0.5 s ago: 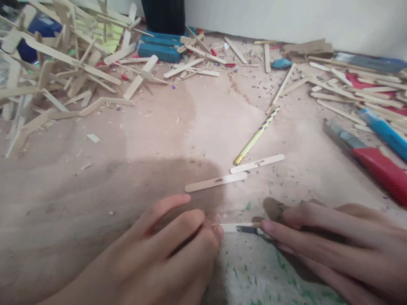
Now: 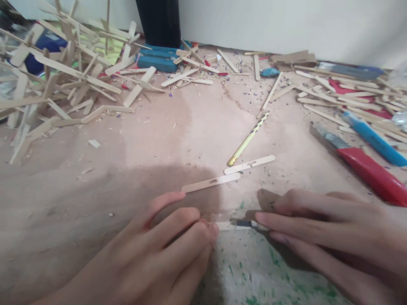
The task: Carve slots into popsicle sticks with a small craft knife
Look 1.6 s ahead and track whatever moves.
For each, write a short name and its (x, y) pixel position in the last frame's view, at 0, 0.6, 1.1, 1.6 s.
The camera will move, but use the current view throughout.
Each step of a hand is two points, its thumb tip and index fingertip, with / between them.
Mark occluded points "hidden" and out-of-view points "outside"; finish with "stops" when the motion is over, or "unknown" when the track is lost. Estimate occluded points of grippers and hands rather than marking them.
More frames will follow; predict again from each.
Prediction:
small craft knife with olive handle: (256, 225) (248, 227) (250, 226) (257, 226)
left hand: (202, 241)/(207, 249) (204, 245)/(208, 246) (228, 256)/(230, 235) (205, 248)/(212, 239)
right hand: (286, 233)/(252, 226) (285, 233)/(247, 222) (283, 231)/(247, 219) (285, 230)/(253, 225)

